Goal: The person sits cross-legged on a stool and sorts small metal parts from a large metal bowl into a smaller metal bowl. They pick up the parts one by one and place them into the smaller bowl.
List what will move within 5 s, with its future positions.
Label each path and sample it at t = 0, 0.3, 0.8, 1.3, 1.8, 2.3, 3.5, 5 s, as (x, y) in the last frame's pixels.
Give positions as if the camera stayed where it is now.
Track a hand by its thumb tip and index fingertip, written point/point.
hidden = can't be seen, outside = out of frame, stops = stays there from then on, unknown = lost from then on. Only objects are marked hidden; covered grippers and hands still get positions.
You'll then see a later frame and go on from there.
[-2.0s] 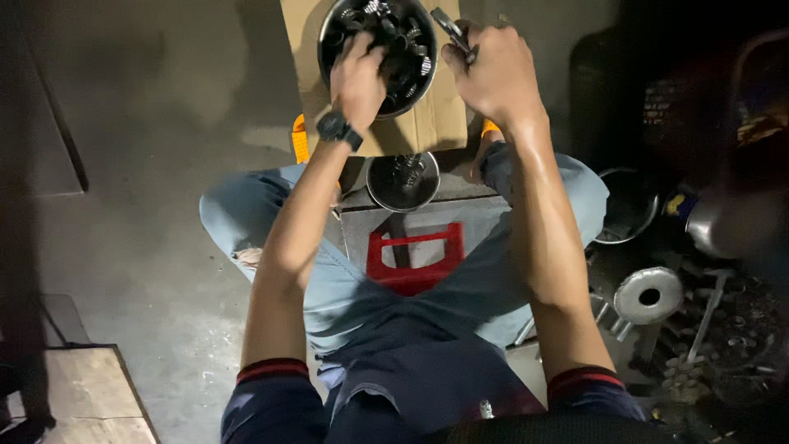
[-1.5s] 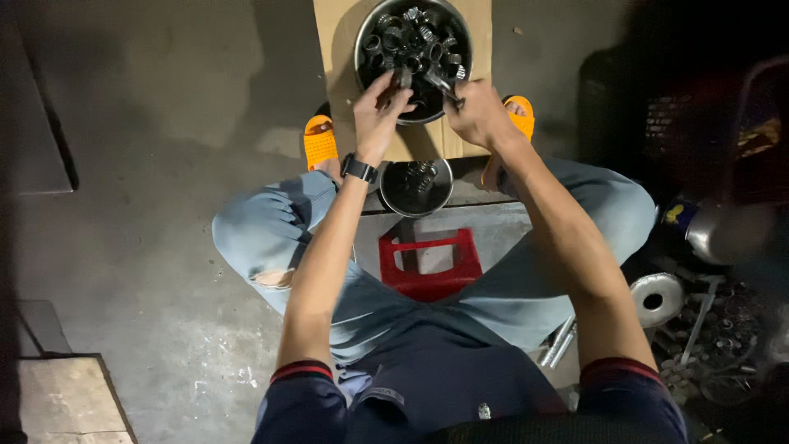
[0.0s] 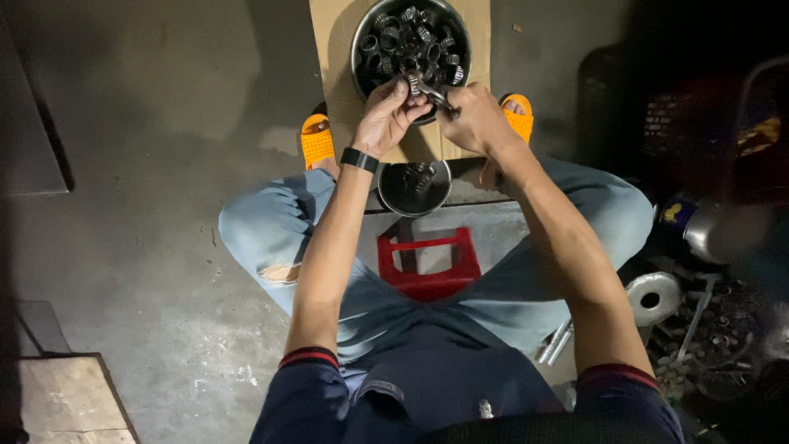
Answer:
right hand: (444, 109)/(453, 119) (446, 109)/(451, 117) (446, 106)/(449, 114) (444, 103)/(448, 111) (446, 111)/(449, 121) (442, 110)/(449, 121) (444, 109)/(447, 122) (442, 106)/(442, 106)

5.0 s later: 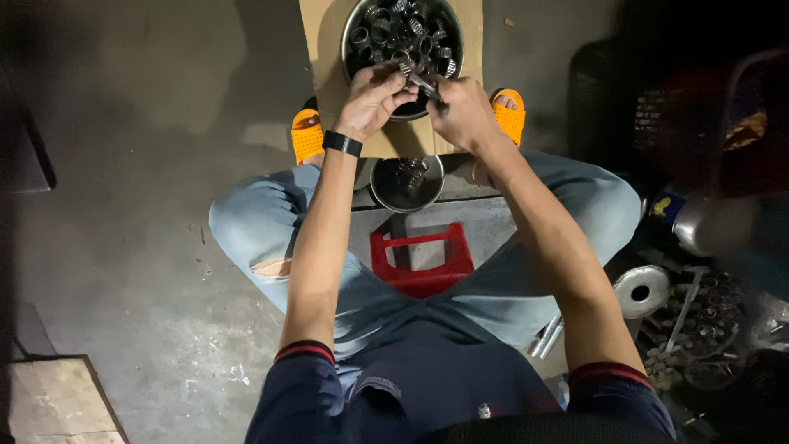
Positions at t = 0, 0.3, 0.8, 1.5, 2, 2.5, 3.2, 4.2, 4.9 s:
right hand: (434, 100)/(434, 101) (435, 104)/(442, 115) (434, 103)/(442, 115) (434, 106)/(442, 115) (437, 107)/(439, 118) (437, 103)/(430, 106) (434, 105)/(438, 115) (436, 103)/(443, 112) (435, 103)/(441, 104)

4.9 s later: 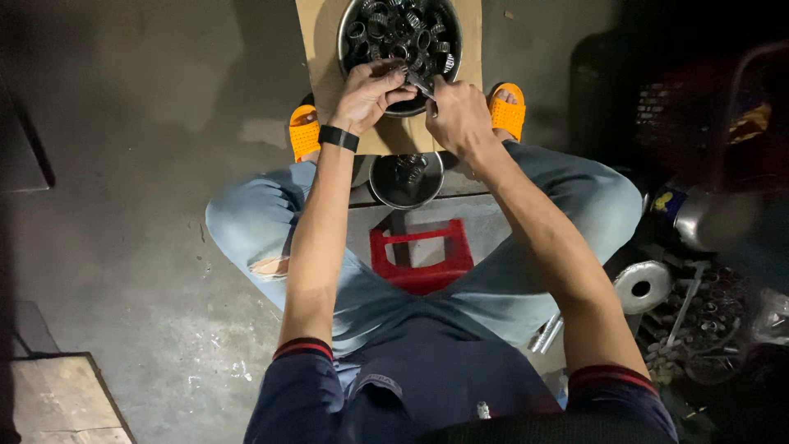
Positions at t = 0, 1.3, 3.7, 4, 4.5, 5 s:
metal pliers: (422, 86) (425, 85) (550, 57) (535, 45) (517, 47) (450, 67)
small slotted metal bearing cage: (402, 72) (404, 71) (422, 181) hidden hidden hidden
small slotted metal bearing cage: hidden hidden hidden hidden (420, 63) (395, 57)
left hand: (402, 76)/(406, 66) (403, 78)/(410, 61) (425, 195)/(421, 192) (430, 85)/(436, 85) (432, 61)/(436, 53) (397, 75)/(386, 45)
right hand: (434, 99)/(440, 100) (432, 100)/(430, 103) (530, 52)/(539, 46) (516, 49)/(554, 67) (502, 55)/(533, 72) (448, 79)/(452, 90)

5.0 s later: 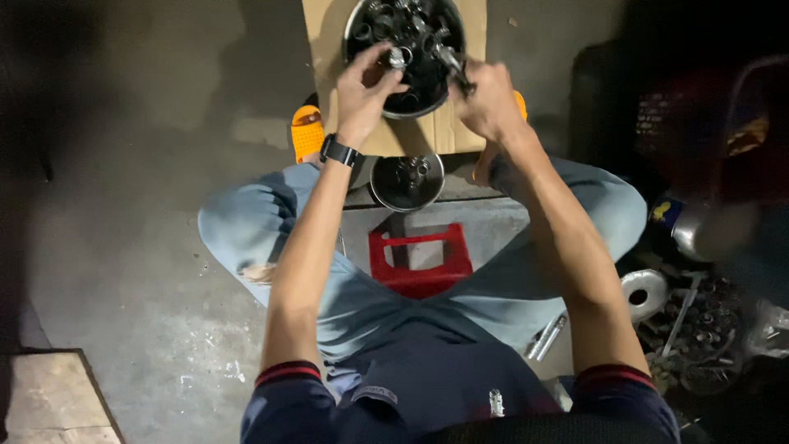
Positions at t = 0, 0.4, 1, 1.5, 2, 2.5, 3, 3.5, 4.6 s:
metal pliers: (454, 68) (427, 76) (428, 85) (429, 85) (424, 85) stops
small slotted metal bearing cage: (399, 57) (407, 58) (407, 71) (406, 71) (404, 71) stops
left hand: (400, 75)/(391, 45) (410, 76)/(402, 44) (400, 77)/(414, 64) stops
right hand: (452, 80)/(456, 91) (431, 89)/(437, 93) (437, 96)/(443, 101) (436, 94)/(440, 96) (433, 101)/(434, 102) stops

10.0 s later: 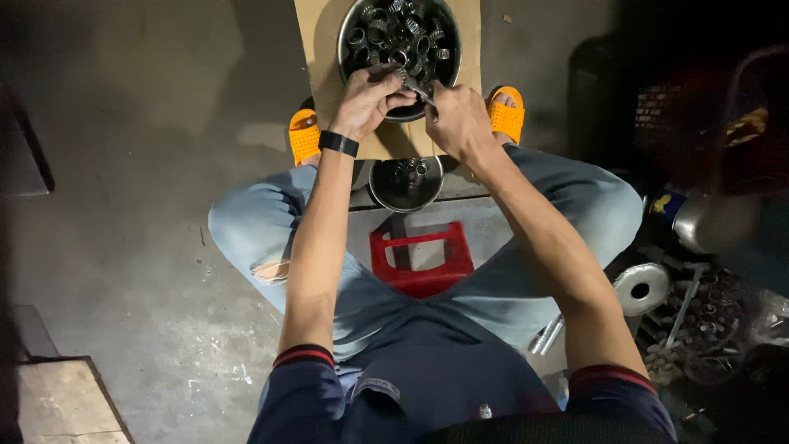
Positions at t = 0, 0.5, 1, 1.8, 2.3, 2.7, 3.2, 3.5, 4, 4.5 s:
metal pliers: (420, 91) (420, 90) (419, 89) (423, 91) (460, 77) (487, 52) (504, 59) (503, 58) (501, 58) (481, 54)
small slotted metal bearing cage: (402, 75) (400, 74) (400, 73) (401, 75) (399, 67) (395, 42) (392, 82) (425, 183) hidden hidden
left hand: (400, 80)/(406, 72) (399, 79)/(404, 72) (399, 79)/(403, 72) (398, 79)/(407, 66) (401, 63)/(402, 47) (398, 50)/(398, 42) (386, 88)/(384, 70) (430, 190)/(436, 174) (468, 198)/(458, 183) (401, 66)/(410, 68)
right hand: (435, 104)/(435, 105) (432, 103)/(435, 102) (432, 102)/(435, 102) (431, 105)/(427, 107) (473, 92)/(481, 102) (490, 72)/(508, 86) (493, 69)/(534, 84) unknown

